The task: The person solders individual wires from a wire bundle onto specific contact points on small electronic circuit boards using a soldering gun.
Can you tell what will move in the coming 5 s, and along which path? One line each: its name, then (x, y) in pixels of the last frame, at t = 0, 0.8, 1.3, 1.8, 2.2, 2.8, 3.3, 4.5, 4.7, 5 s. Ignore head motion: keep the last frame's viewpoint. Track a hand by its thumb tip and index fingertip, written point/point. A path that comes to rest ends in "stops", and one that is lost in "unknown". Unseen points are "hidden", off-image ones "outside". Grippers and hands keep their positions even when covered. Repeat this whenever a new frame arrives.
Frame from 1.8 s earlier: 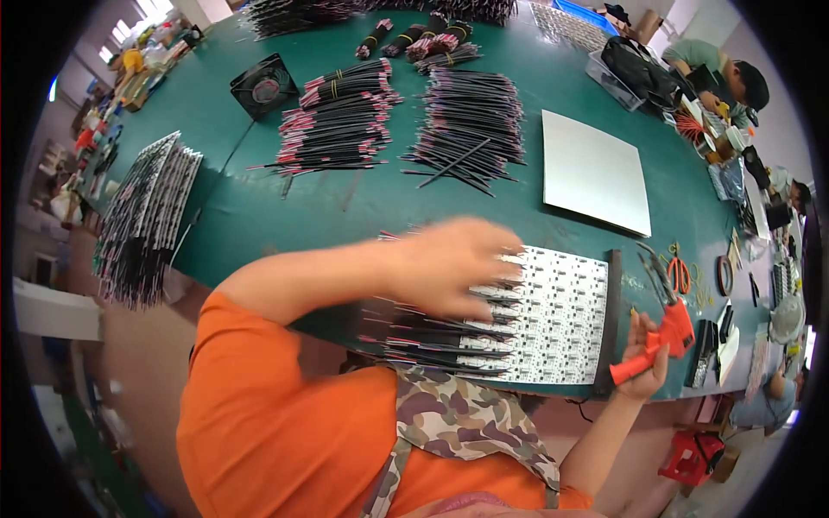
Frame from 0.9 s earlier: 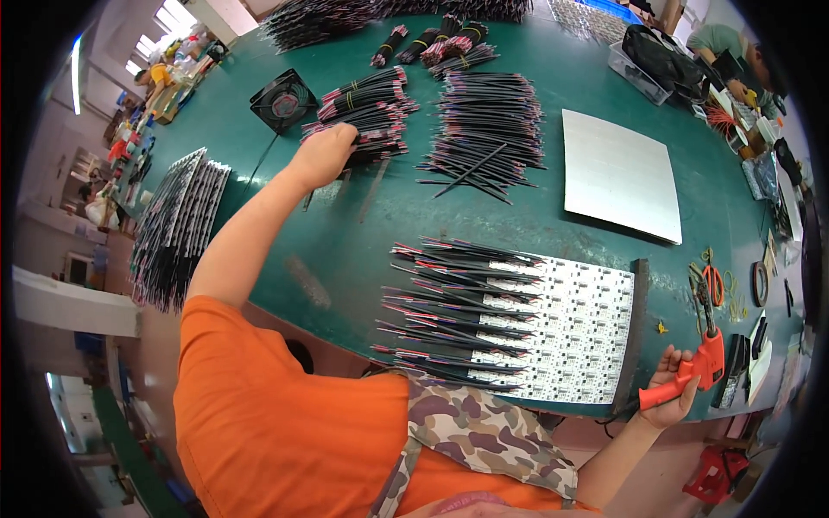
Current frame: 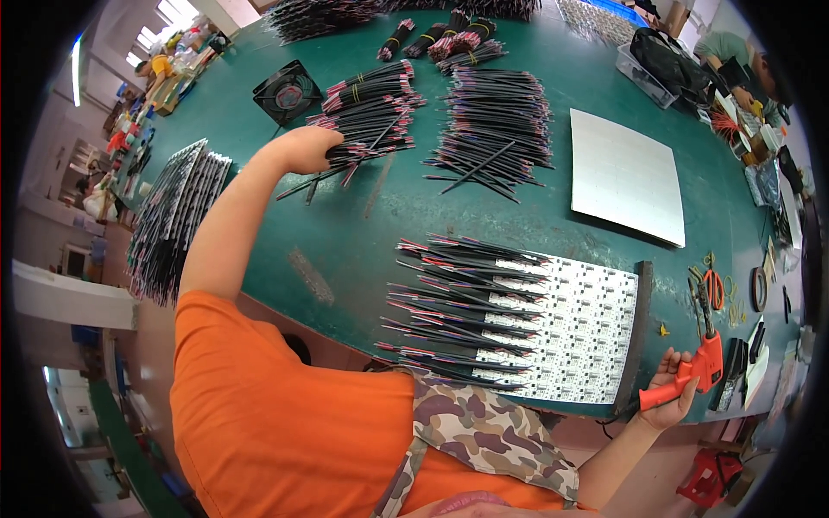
orange soldering gun: (706, 361) (706, 362) (713, 367) (641, 261) (686, 330) (672, 362) (672, 367) (626, 349) (632, 353) (631, 354)
bundle of black wires with red tips: (332, 145) (322, 129) (360, 142) (627, 269) (418, 146) (425, 166) (514, 204) (539, 248) stops
left hand: (325, 166)/(329, 152) (348, 124)/(346, 118) (388, 120)/(391, 118) (639, 257)/(636, 255) (418, 108)/(424, 117) (449, 155)/(448, 144) (504, 216)/(531, 202) (526, 275)/(556, 268) stops
right hand: (698, 379)/(696, 350) (697, 380)/(697, 350) (694, 388)/(703, 350) (599, 287)/(669, 262) (654, 345)/(682, 326) (642, 380)/(663, 352) (658, 391)/(664, 355) (605, 378)/(628, 342) (606, 384)/(630, 348) (607, 384)/(632, 345)

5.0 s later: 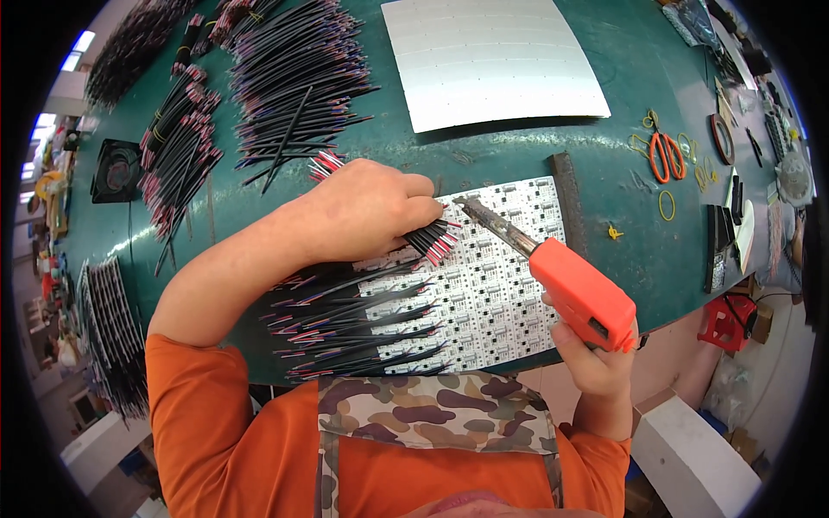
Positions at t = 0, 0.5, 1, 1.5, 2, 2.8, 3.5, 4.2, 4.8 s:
orange soldering gun: (574, 285) (566, 286) (575, 291) (563, 293) (586, 294) (586, 307) (563, 308) (580, 316) (568, 319)
bundle of black wires with red tips: (385, 208) (383, 202) (381, 201) (381, 199) (379, 202) (374, 232) (375, 239) (379, 240) (382, 239)
left hand: (403, 229)/(434, 208) (397, 226)/(431, 211) (397, 225)/(429, 211) (401, 222)/(429, 212) (404, 221)/(430, 212) (394, 244)/(437, 228) (409, 257)/(428, 240) (403, 260)/(439, 237) (405, 259)/(440, 237)
right hand: (553, 331)/(572, 275) (549, 328)/(561, 279) (552, 334)/(569, 288) (548, 335)/(564, 282) (558, 340)/(576, 291) (559, 349)/(582, 301) (549, 349)/(571, 299) (558, 353)/(580, 304) (554, 354)/(571, 308)

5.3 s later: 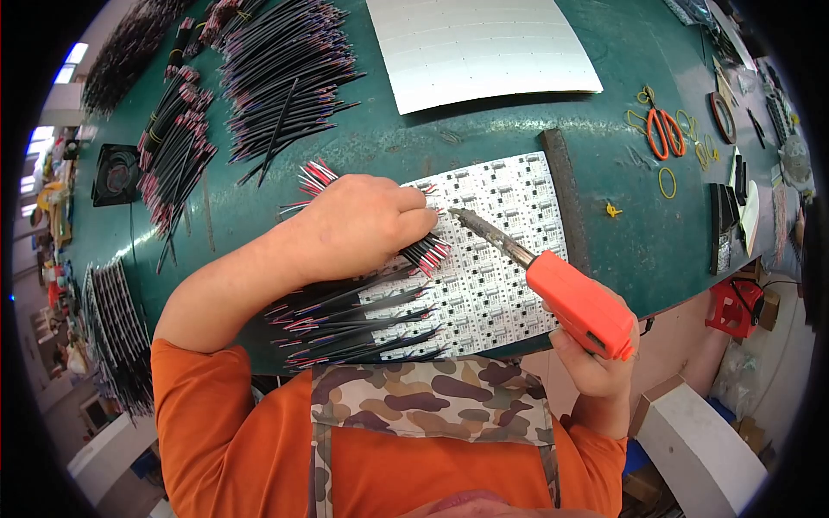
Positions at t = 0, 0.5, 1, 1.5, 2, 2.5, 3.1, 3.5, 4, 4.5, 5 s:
orange soldering gun: (573, 297) (565, 300) (587, 301) (590, 299) (593, 308) (579, 317) (563, 316) (579, 318) (566, 319) (579, 322) (566, 324)
bundle of black wires with red tips: (376, 219) (378, 214) (377, 215) (361, 156) (378, 224) (379, 241) (382, 240) (383, 240) (383, 240) (385, 237) (387, 234)
left hand: (395, 240)/(431, 214) (398, 234)/(431, 216) (398, 235)/(428, 218) (413, 191)/(419, 163) (409, 231)/(428, 209) (411, 256)/(430, 239) (401, 270)/(433, 237) (404, 266)/(434, 237) (405, 264)/(433, 237) (405, 264)/(434, 237) (411, 253)/(434, 238)
right hand: (554, 333)/(570, 286) (551, 334)/(566, 288) (561, 339)/(579, 294) (568, 337)/(593, 289) (569, 347)/(595, 300) (559, 351)/(581, 306) (551, 346)/(568, 302) (562, 349)/(582, 307) (553, 350)/(570, 308) stops

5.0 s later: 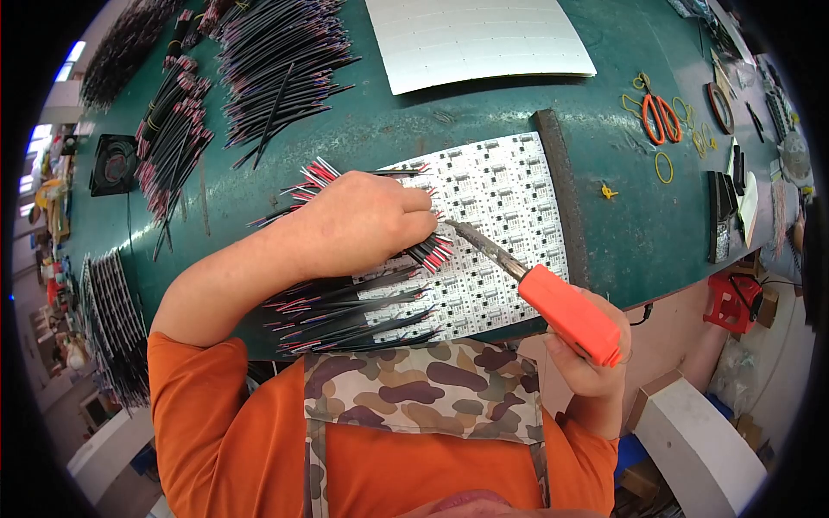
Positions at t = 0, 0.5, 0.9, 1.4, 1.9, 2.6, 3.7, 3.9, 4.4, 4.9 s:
orange soldering gun: (561, 307) (587, 305) (585, 309) (578, 316) (560, 316) (571, 319) (566, 322) (564, 324) (562, 326) (591, 325)
bundle of black wires with red tips: (378, 215) (371, 216) (361, 185) (373, 238) (376, 239) (377, 235) (378, 230) stops
left hand: (402, 234)/(425, 219) (397, 239)/(426, 216) (406, 213)/(409, 184) (409, 254)/(423, 241) (412, 257)/(415, 247) (408, 255)/(428, 239) (409, 250)/(433, 237) (411, 250)/(432, 240) (411, 249)/(431, 240) (406, 245)/(429, 237)
right hand: (549, 339)/(564, 293) (562, 340)/(582, 300) (562, 345)/(583, 304) (557, 351)/(576, 310) (547, 347)/(563, 306) (552, 350)/(569, 308) (556, 353)/(566, 310) (555, 350)/(566, 308) (551, 354)/(569, 309) (565, 355)/(584, 317)

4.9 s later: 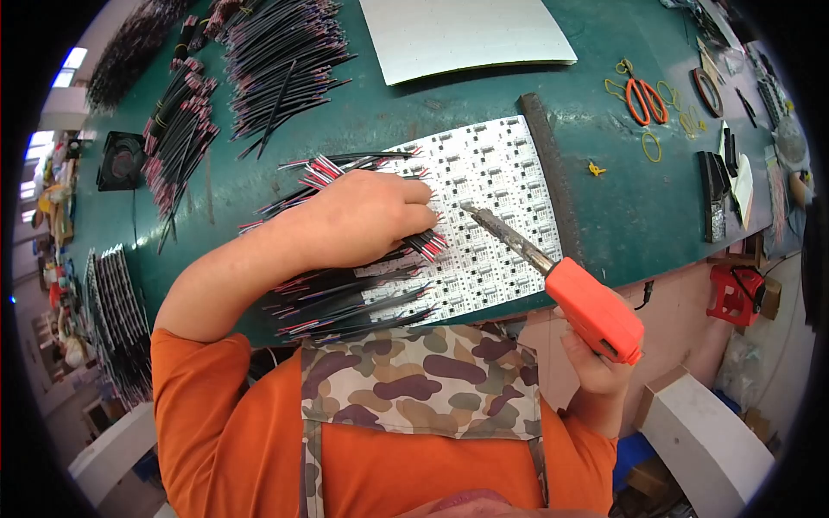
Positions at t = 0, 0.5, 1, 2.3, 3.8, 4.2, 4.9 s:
orange soldering gun: (588, 302) (587, 311) (585, 319) (569, 315) (560, 321) (584, 320) (586, 331)
bundle of black wires with red tips: (376, 208) (357, 185) (378, 242) (380, 244) (380, 239) (377, 236) (369, 214)
left hand: (404, 228)/(425, 220) (413, 217)/(404, 183) (411, 261)/(427, 246) (416, 257)/(421, 250) (413, 270)/(436, 242) (404, 259)/(432, 241) (423, 232)/(427, 207)
right hand: (564, 334)/(580, 294) (564, 345)/(587, 300) (562, 346)/(584, 306) (556, 342)/(562, 312) (548, 353)/(564, 311) (562, 349)/(580, 309) (566, 361)/(589, 319)

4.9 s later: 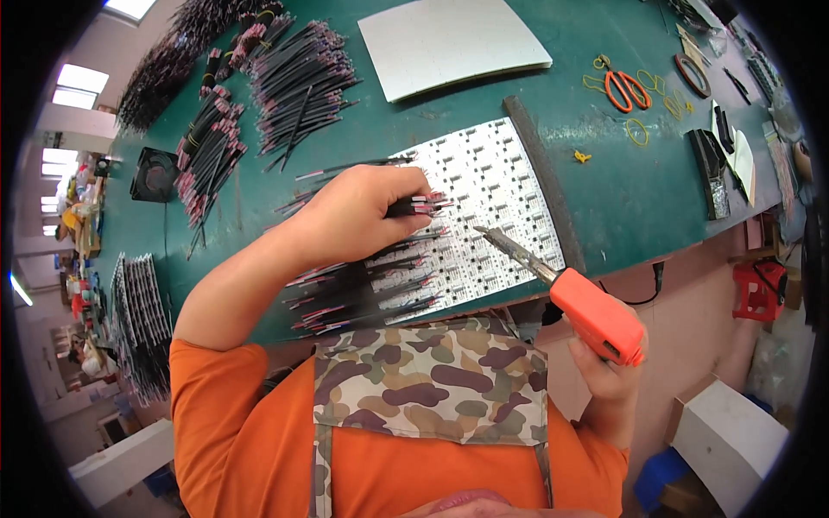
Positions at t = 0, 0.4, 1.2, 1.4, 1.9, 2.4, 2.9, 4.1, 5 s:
orange soldering gun: (591, 311) (577, 313) (570, 314) (572, 315) (563, 317) (574, 318) (566, 321) (586, 323) (587, 324)
bundle of black wires with red tips: (373, 207) (388, 253) (391, 252) (392, 252) (392, 251) (392, 251) (392, 251) (371, 209) (376, 247)
left hand: (422, 222)/(424, 199) (421, 269)/(434, 257) (425, 269)/(427, 261) (424, 269)/(428, 260) (428, 267)/(428, 260) (424, 269)/(433, 258) (421, 273)/(444, 255) (428, 222)/(427, 205) (415, 262)/(424, 243)
right hand: (573, 344)/(591, 297) (563, 343)/(575, 301) (560, 343)/(565, 308) (562, 341)/(567, 317) (555, 349)/(567, 301) (562, 346)/(570, 317) (556, 350)/(570, 306) (570, 354)/(587, 313) (572, 352)/(589, 311)

